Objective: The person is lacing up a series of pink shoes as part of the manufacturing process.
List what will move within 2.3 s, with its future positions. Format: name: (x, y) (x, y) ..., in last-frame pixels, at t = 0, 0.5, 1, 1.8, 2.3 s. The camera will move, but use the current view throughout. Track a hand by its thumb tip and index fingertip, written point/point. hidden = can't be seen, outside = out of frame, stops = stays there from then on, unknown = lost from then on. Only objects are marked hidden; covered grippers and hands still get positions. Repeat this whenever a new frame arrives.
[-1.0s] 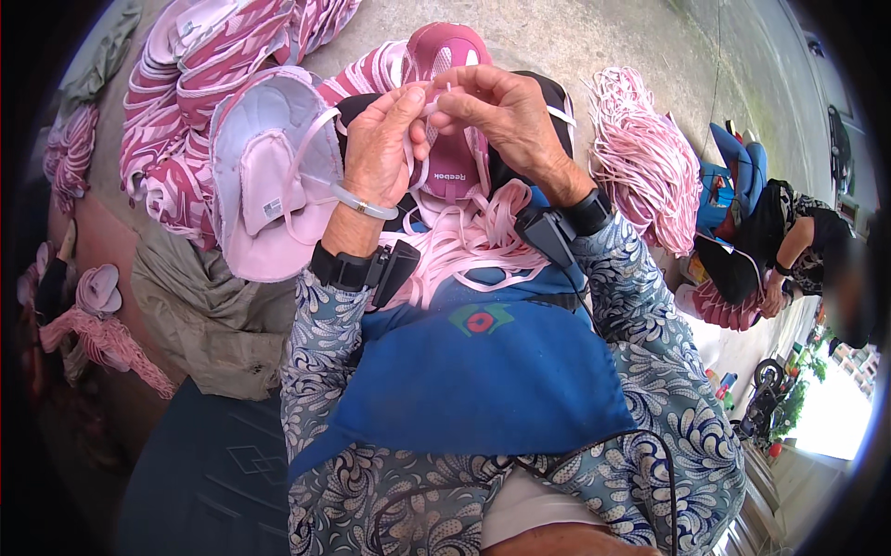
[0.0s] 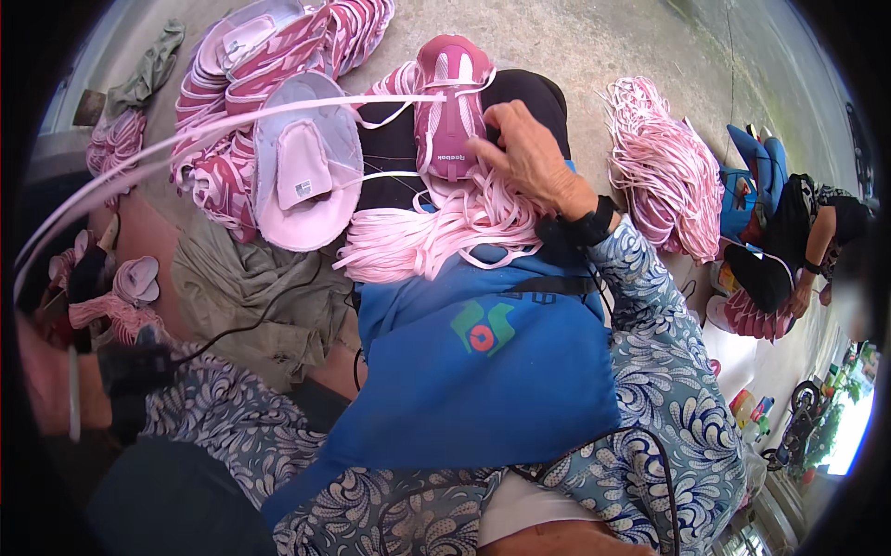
light pink shoelace: hidden hidden (223, 226) (443, 125) (465, 101)
right hand: (478, 142)/(494, 119) (473, 126)/(473, 107) (447, 100)/(448, 96) (589, 145)/(591, 151) (461, 175)/(456, 143)

